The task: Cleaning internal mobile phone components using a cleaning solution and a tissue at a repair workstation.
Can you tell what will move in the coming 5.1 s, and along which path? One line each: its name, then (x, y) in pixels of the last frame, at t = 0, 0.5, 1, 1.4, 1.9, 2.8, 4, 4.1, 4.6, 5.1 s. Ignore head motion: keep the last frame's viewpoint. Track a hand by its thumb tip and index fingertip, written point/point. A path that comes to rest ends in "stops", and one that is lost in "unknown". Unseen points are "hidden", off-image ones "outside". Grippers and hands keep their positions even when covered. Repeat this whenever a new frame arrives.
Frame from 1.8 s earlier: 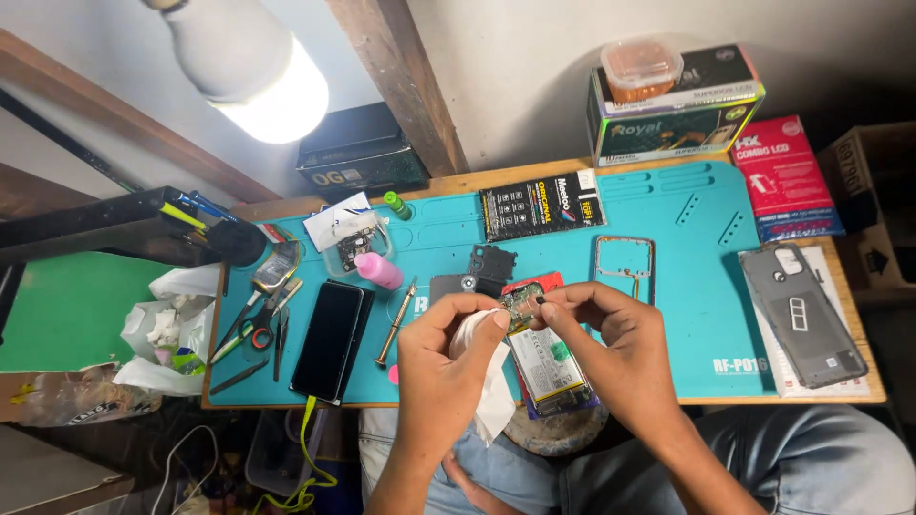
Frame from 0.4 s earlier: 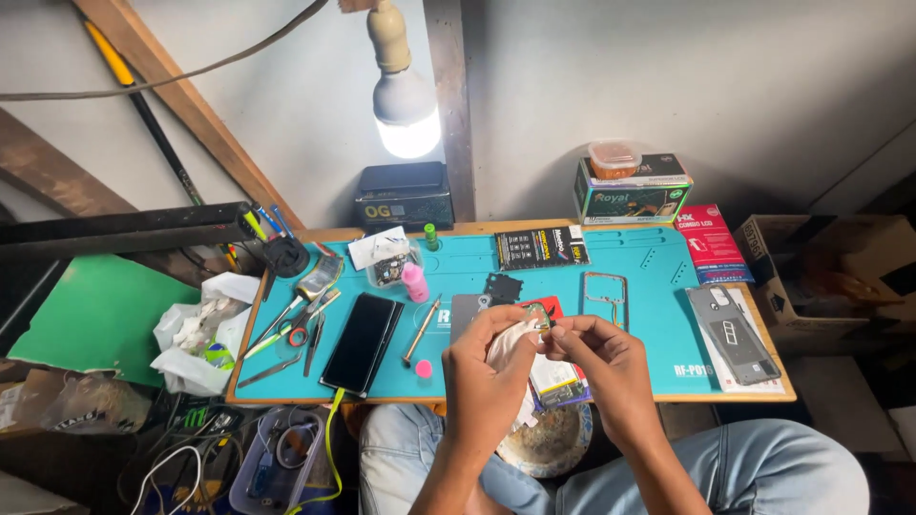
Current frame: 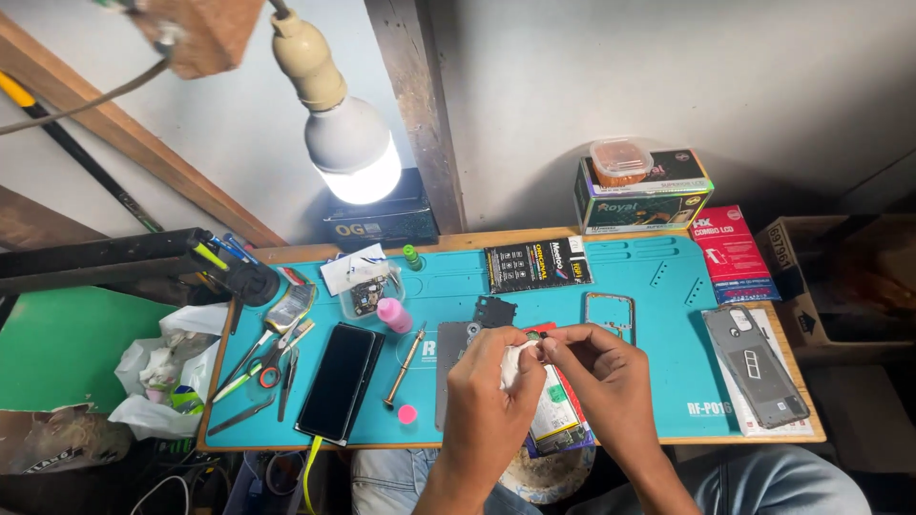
white tissue: (512, 360) (518, 344) (524, 350) (524, 357) (517, 364) (513, 372) (526, 383) (528, 382) (506, 372) (517, 376)
tiny black phone component: (542, 336) (544, 326) (543, 329) (543, 335) (543, 348) (543, 360) (544, 360) (545, 361) (543, 363) (554, 358)
left hand: (532, 358)/(525, 340) (537, 339)/(533, 322) (540, 345)/(534, 325) (540, 353)/(539, 334) (532, 353)/(540, 348) (536, 362)/(540, 358) (540, 372)/(546, 358) (544, 378)/(547, 364) (536, 373)/(540, 370) (540, 375)/(542, 352)
right hand: (550, 349)/(546, 341) (546, 341)/(544, 333) (549, 345)/(549, 336) (549, 356)/(550, 337) (558, 353)/(542, 353) (553, 367)/(546, 365) (556, 374)/(546, 360) (555, 373)/(548, 359) (553, 379)/(547, 360) (567, 366)/(556, 356)

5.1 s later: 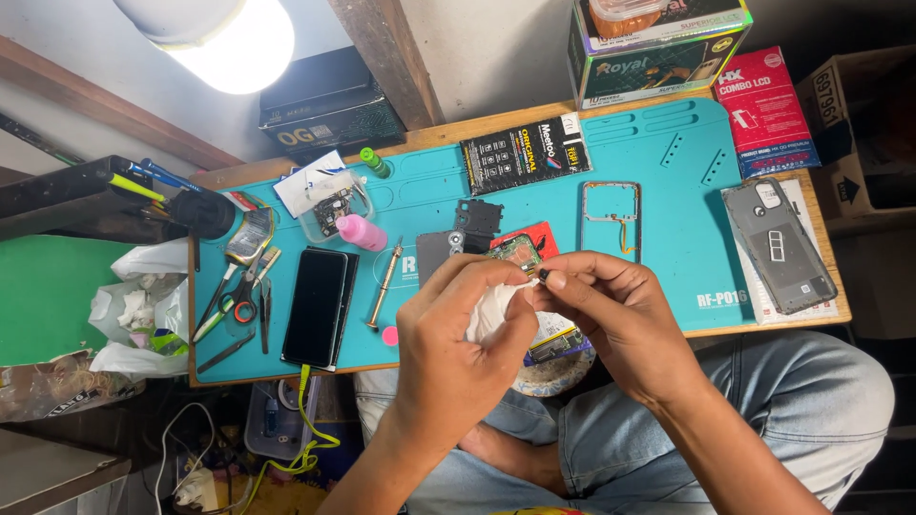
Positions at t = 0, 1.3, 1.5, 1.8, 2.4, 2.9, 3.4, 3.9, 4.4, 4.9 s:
white tissue: (491, 309) (482, 301) (493, 301) (490, 300) (483, 299) (488, 305) (490, 309) (489, 308) (485, 293) (487, 272)
tiny black phone component: (542, 275) (541, 272) (536, 274) (536, 274) (534, 275) (531, 279) (532, 278) (534, 277) (531, 270) (526, 251)
left hand: (520, 304)/(520, 277) (515, 298)/(515, 283) (526, 296)/(522, 283) (526, 294)/(523, 278) (523, 292)/(526, 285) (521, 299)/(520, 286) (521, 298)/(520, 285) (524, 298)/(520, 286) (516, 278)/(523, 281) (512, 259)/(518, 262)
right hand: (558, 283)/(545, 272) (556, 285)/(543, 268) (550, 288)/(535, 272) (551, 286)/(536, 270) (549, 291)/(538, 277) (544, 293)/(535, 278) (545, 296)/(537, 276) (546, 296)/(537, 274) (533, 277)/(528, 265) (527, 257)/(527, 246)

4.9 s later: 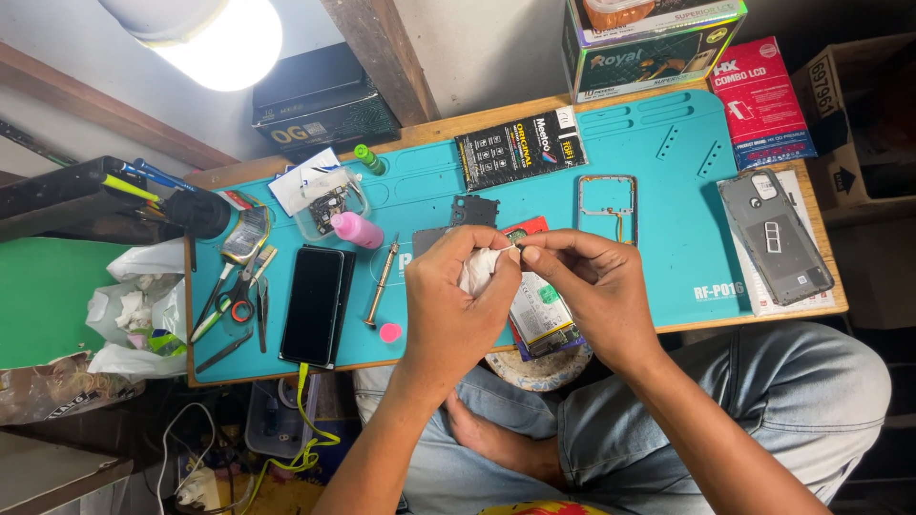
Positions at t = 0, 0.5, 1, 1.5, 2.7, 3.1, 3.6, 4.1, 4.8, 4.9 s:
white tissue: (479, 269) (479, 273) (478, 277) (480, 279) (482, 291) (474, 287) (469, 290) (469, 300) (465, 300) (461, 299)
tiny black phone component: (520, 248) (520, 250) (520, 257) (523, 255) (520, 263) (520, 265) (528, 269) (520, 279) stops
left hand: (504, 256)/(511, 258) (504, 259)/(513, 260) (503, 261)/(512, 262) (513, 263)/(516, 263) (507, 267)/(515, 262) (515, 276)/(514, 274) (504, 274)/(517, 261) (508, 282)/(521, 269) (504, 284)/(512, 268) (496, 277)/(509, 266)
right hand: (520, 253)/(520, 243) (522, 256)/(522, 246) (521, 263)/(518, 251) (526, 260)/(522, 248) (525, 270)/(517, 258) (528, 270)/(521, 259) (539, 268)/(519, 267) (528, 280)/(512, 277) stops

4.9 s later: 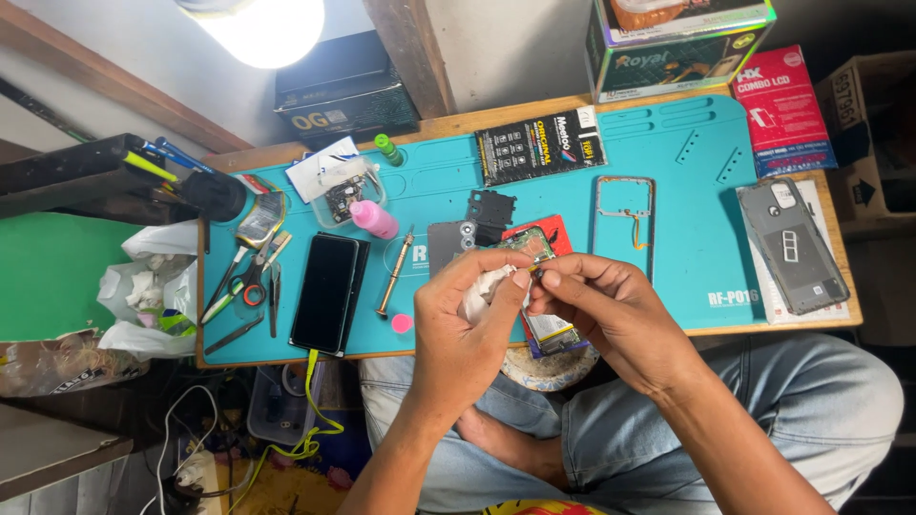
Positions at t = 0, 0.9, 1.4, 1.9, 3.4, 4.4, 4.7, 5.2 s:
white tissue: (484, 292) (289, 265) (264, 236) stops
tiny black phone component: (538, 272) (565, 266) (562, 266) (564, 266) (497, 194) (533, 177) (580, 198) (575, 218)
pink plastic bottle: (375, 219) (375, 219) (375, 219) (375, 219) (491, 256) (244, 153) (254, 140) (241, 141)
pink bottle cap: (401, 323) (401, 323) (401, 324) (351, 206) (453, 259) (191, 150) (223, 123) (208, 128)
left hand: (520, 272)/(534, 262) (289, 266)/(277, 244) (414, 334)/(401, 303) (354, 218)/(348, 189) (461, 317)/(394, 202) (204, 167)/(183, 128) (228, 139)/(224, 119) (235, 154)/(199, 113)
right hand: (544, 275)/(531, 277) (580, 270)/(564, 276) (575, 268)/(564, 276) (578, 268)/(563, 274) (504, 194)/(498, 194) (544, 189)/(539, 185) (595, 202)/(589, 199) (590, 223)/(571, 224)

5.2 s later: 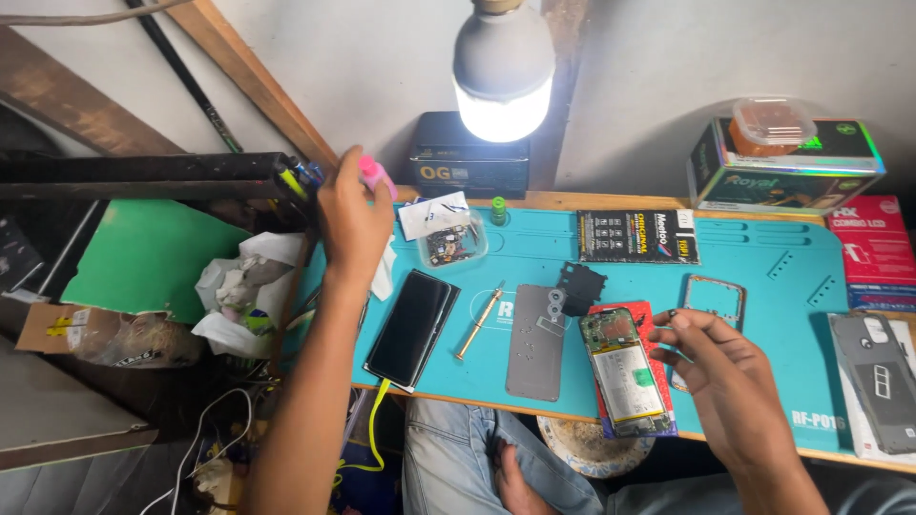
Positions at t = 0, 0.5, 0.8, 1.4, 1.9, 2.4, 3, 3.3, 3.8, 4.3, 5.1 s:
tiny black phone component: (671, 315) (640, 385) (643, 395) (560, 381) (532, 394) (520, 386) (521, 381) (519, 378) (611, 354) (628, 355) (589, 343)
opened phone with exposed circuit board and battery: (624, 372) (624, 372) (624, 372) (616, 368) (629, 359) (659, 376) (661, 394) (657, 399) (627, 413) (627, 421) (628, 425)
left hand: (376, 189)/(362, 151) (635, 406)/(649, 379) (636, 413)/(646, 391) (554, 392)/(559, 375) (526, 403)/(531, 388) (513, 395)/(518, 380) (515, 391)/(522, 377) (512, 390)/(517, 374) (603, 363)/(606, 353) (620, 355)/(626, 351) (579, 358)/(582, 342)
right hand: (687, 323)/(665, 320) (646, 387)/(621, 392) (649, 395)/(630, 404) (590, 370)/(641, 341) (596, 372)/(654, 322) (665, 384)/(673, 333) (669, 400)/(664, 335) (664, 406)/(654, 347) (625, 412)/(624, 366) (617, 418)/(614, 371) (630, 426)/(624, 366)

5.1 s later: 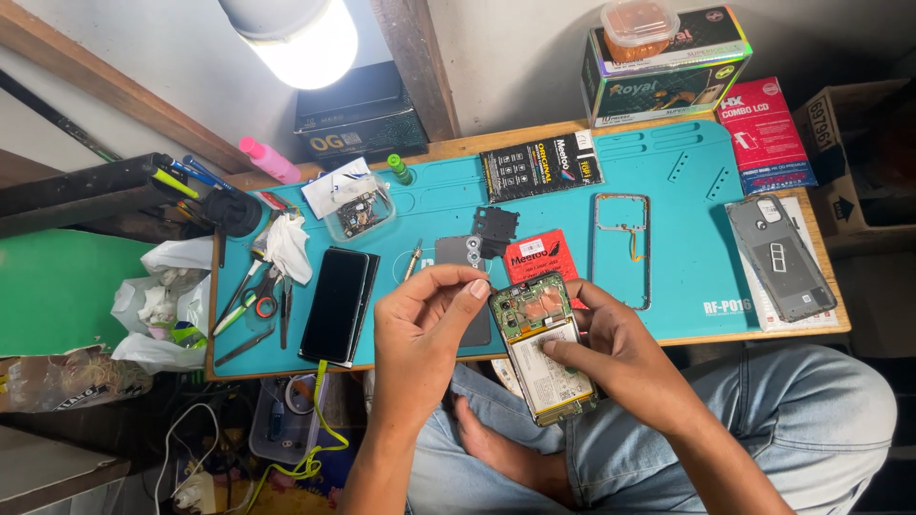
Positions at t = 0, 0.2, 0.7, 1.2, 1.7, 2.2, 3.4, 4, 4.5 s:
white tissue: (288, 248) (288, 248) (288, 248) (288, 248) (293, 249) (419, 313) (500, 370) (447, 397) (442, 357)
tiny black phone component: (487, 279) (466, 272) (533, 305) hidden hidden hidden hidden hidden hidden
opened phone with exposed circuit board and battery: (545, 348) (549, 343) (621, 305) (629, 300) (606, 297) (557, 303) (540, 309) (535, 330) (536, 332)
left hand: (479, 295)/(481, 279) (459, 286)/(465, 274) (524, 313)/(530, 300) (449, 285)/(450, 277) (282, 240)/(270, 243) (406, 293)/(408, 288) (509, 359)/(512, 336) (452, 349)/(455, 353) (459, 356)/(454, 327)
right hand: (549, 348)/(538, 295) (555, 343)/(544, 294) (629, 306)/(627, 264) (639, 301)/(643, 268) (620, 293)/(624, 261) (564, 311)/(586, 219) (529, 335)/(523, 341) (533, 340)/(582, 234) (534, 340)/(571, 243)

